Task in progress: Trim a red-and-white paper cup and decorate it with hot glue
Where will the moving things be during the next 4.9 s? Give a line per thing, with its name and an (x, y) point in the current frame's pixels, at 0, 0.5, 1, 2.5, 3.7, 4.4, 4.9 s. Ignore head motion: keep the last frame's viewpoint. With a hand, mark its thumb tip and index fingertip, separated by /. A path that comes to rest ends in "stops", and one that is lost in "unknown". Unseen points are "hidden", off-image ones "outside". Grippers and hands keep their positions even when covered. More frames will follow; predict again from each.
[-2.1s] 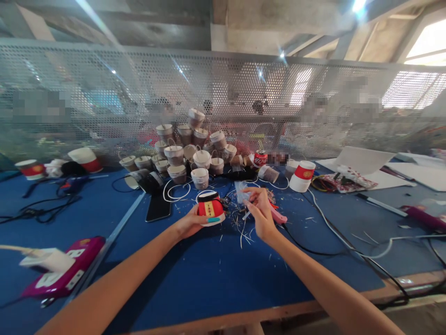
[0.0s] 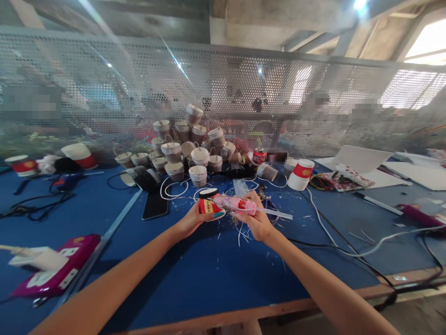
pink hot glue gun: (237, 205) hidden hidden (269, 209) (269, 209) (269, 209) (259, 201)
left hand: (217, 215)/(219, 198) (214, 212)/(215, 198) (213, 216)/(216, 203) (217, 216)/(220, 202) (212, 217)/(219, 199) (205, 209)/(213, 197) (209, 215)/(215, 198)

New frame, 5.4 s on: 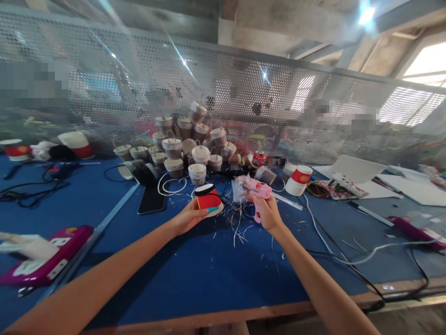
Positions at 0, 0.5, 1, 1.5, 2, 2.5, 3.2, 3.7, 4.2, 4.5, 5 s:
pink hot glue gun: (259, 193) (245, 203) (242, 205) (245, 203) (249, 195) (266, 208) (266, 208) (266, 208) (266, 208) (260, 204) (259, 200)
right hand: (252, 195)/(248, 199) (242, 211)/(239, 216) (239, 214)/(238, 220) (242, 208)/(242, 214) (247, 202)/(249, 202) (239, 220)/(226, 204) (244, 213)/(240, 202) (234, 228)/(225, 215) (249, 203)/(249, 196) (255, 206)/(261, 192) (257, 208)/(268, 201)

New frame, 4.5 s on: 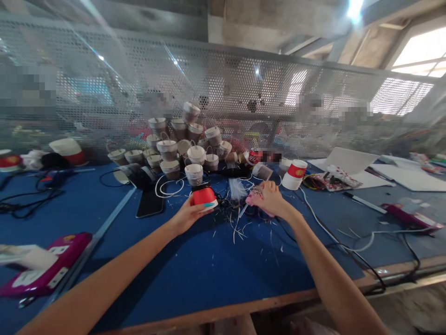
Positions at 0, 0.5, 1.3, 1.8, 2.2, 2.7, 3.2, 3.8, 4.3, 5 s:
pink hot glue gun: (256, 199) (255, 196) (247, 196) (241, 200) (240, 200) (243, 198) (243, 198) (243, 197) (248, 192) (260, 200)
left hand: (206, 205)/(206, 193) (208, 208)/(206, 193) (208, 209)/(208, 197) (212, 210)/(211, 195) (210, 210)/(210, 196) (207, 209)/(209, 194) (206, 209)/(211, 195) (207, 211)/(209, 196) (206, 211)/(209, 196) (210, 214)/(210, 197)
right hand: (253, 202)/(258, 188) (255, 204)/(266, 197) (243, 202)/(239, 204) (235, 208)/(233, 213) (233, 208)/(234, 216) (234, 206)/(236, 213) (236, 205)/(237, 212) (236, 204)/(238, 210) (242, 196)/(244, 202) (243, 203)/(246, 187)

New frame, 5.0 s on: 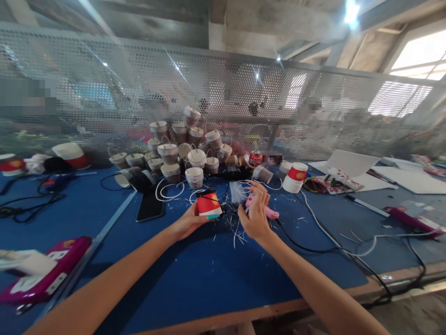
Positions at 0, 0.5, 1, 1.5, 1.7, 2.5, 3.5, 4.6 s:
pink hot glue gun: (263, 207) (263, 207) (263, 207) (263, 207) (263, 207) (263, 207) (254, 199) (250, 196)
right hand: (244, 207)/(247, 191) (223, 230)/(219, 224) unknown

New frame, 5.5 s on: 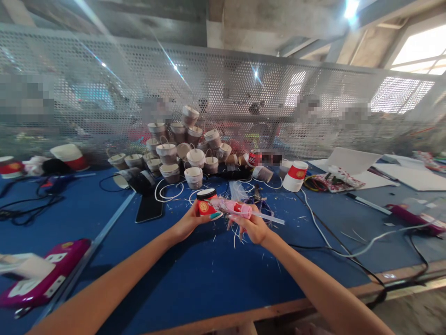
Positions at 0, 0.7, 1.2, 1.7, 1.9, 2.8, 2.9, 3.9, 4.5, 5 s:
pink hot glue gun: (235, 208) (236, 205) (242, 202) (242, 199) (255, 194) (267, 203) stops
left hand: (213, 216)/(212, 198) (210, 215)/(209, 198) (208, 215)/(209, 198) (209, 220)/(210, 200) (210, 215)/(209, 199) (215, 217)/(213, 203) (215, 216)/(213, 201) (206, 221)/(213, 201) (204, 214)/(211, 200) (207, 217)/(211, 202)
right hand: (230, 216)/(230, 222) (232, 213)/(236, 225) (236, 209)/(241, 219) (239, 204)/(242, 208) (254, 202)/(262, 198) (224, 229)/(213, 219) (226, 225)/(216, 216) (231, 215)/(229, 210) (228, 222)/(227, 216) (229, 216)/(228, 208)

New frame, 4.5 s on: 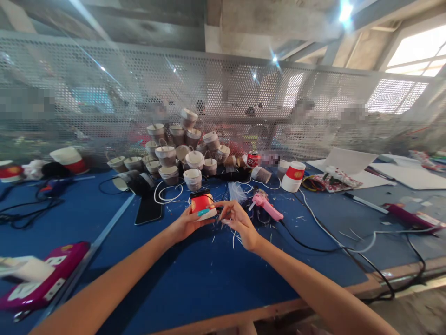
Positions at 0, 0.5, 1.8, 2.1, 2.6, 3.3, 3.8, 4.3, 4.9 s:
pink hot glue gun: (265, 203) (265, 203) (248, 198) (240, 203) (239, 202) (243, 198) (251, 192) (259, 207) (259, 207)
right hand: (226, 222)/(226, 217) (228, 216)/(227, 209) (245, 195)/(235, 197) (237, 202)/(231, 212) (237, 203)/(235, 216) (239, 199)/(240, 215) (250, 200)/(253, 199) (234, 214)/(230, 206) (235, 214)/(232, 209)

